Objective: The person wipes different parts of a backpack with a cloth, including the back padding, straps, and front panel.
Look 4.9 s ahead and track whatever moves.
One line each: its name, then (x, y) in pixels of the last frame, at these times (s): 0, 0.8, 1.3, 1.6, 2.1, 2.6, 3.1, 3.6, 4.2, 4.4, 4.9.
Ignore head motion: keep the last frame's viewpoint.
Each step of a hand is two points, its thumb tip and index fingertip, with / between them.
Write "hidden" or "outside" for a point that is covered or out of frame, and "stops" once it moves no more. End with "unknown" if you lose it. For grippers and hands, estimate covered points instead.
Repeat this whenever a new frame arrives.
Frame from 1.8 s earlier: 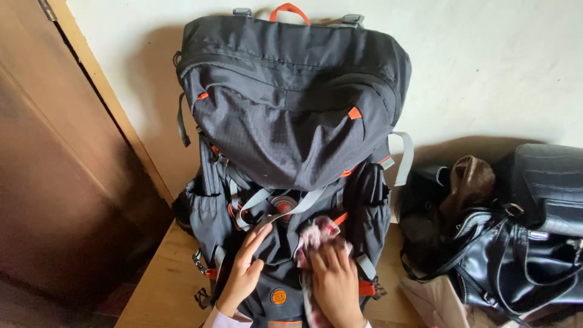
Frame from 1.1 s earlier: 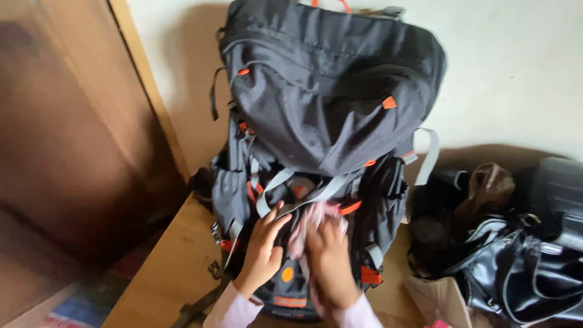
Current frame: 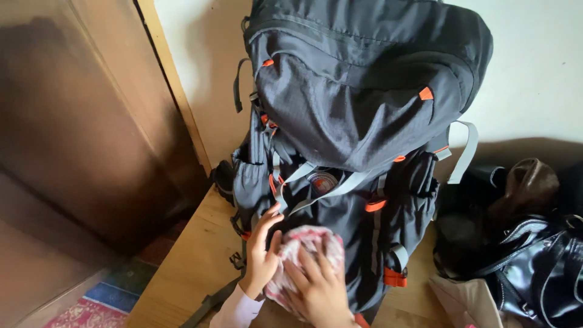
red and white checked cloth: (307, 258) (303, 277) (282, 202) (257, 228) (254, 223) (265, 279) (255, 235) (269, 307) (335, 268) (334, 258) (371, 244)
left hand: (276, 231)/(282, 218) (240, 215)/(234, 198) (241, 214)/(244, 211) (236, 212)/(240, 210) (241, 214)/(242, 209) (238, 213)/(238, 206) (234, 214)/(237, 207) (235, 212)/(239, 209) (277, 240)/(272, 222) (307, 254)/(304, 227) (291, 202)/(291, 198)
right hand: (287, 292)/(287, 263) (297, 292)/(293, 279) (279, 195)/(280, 181) (255, 230)/(256, 217) (254, 231)/(252, 206) (259, 305)/(260, 302) (245, 261)/(247, 232) (275, 323)/(277, 322) (333, 272)/(346, 263) (323, 275)/(332, 269) (375, 270)/(380, 252)

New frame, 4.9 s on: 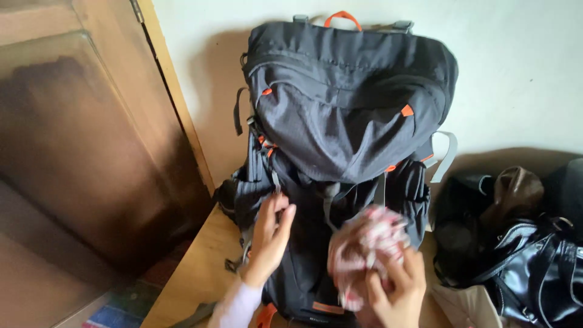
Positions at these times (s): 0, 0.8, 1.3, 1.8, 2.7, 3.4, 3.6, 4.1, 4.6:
red and white checked cloth: (366, 248) (310, 111) (386, 173) (325, 139) (377, 208) (339, 162) (321, 185) (306, 161) (370, 199)
left hand: (290, 211)/(291, 208) (299, 172)/(304, 183) (296, 162)/(301, 179) (296, 170)/(301, 171) (303, 171)/(295, 168) (305, 177)/(303, 178) (305, 177)/(304, 177) (302, 192)/(302, 190) (303, 180)/(301, 174)
right hand: (372, 272)/(375, 255) (278, 107)/(289, 104) (356, 186)/(369, 166) (304, 149)/(309, 151) (377, 212)/(392, 199) (329, 180)/(335, 177) (307, 204)/(312, 199) (296, 169)/(295, 162) (362, 202)/(358, 195)

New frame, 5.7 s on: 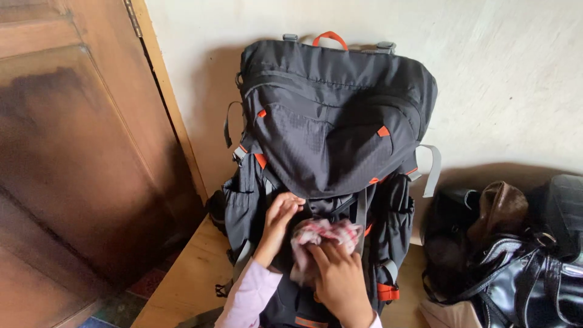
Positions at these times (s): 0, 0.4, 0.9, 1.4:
red and white checked cloth: (321, 241) (313, 241) (309, 295) (351, 281)
left hand: (296, 205)/(297, 199) (292, 235)/(301, 226) (303, 239)/(308, 238) (301, 251)/(309, 234)
right hand: (318, 269)/(314, 250) (290, 260)/(296, 251) (291, 327)/(297, 319) (353, 315)/(358, 279)

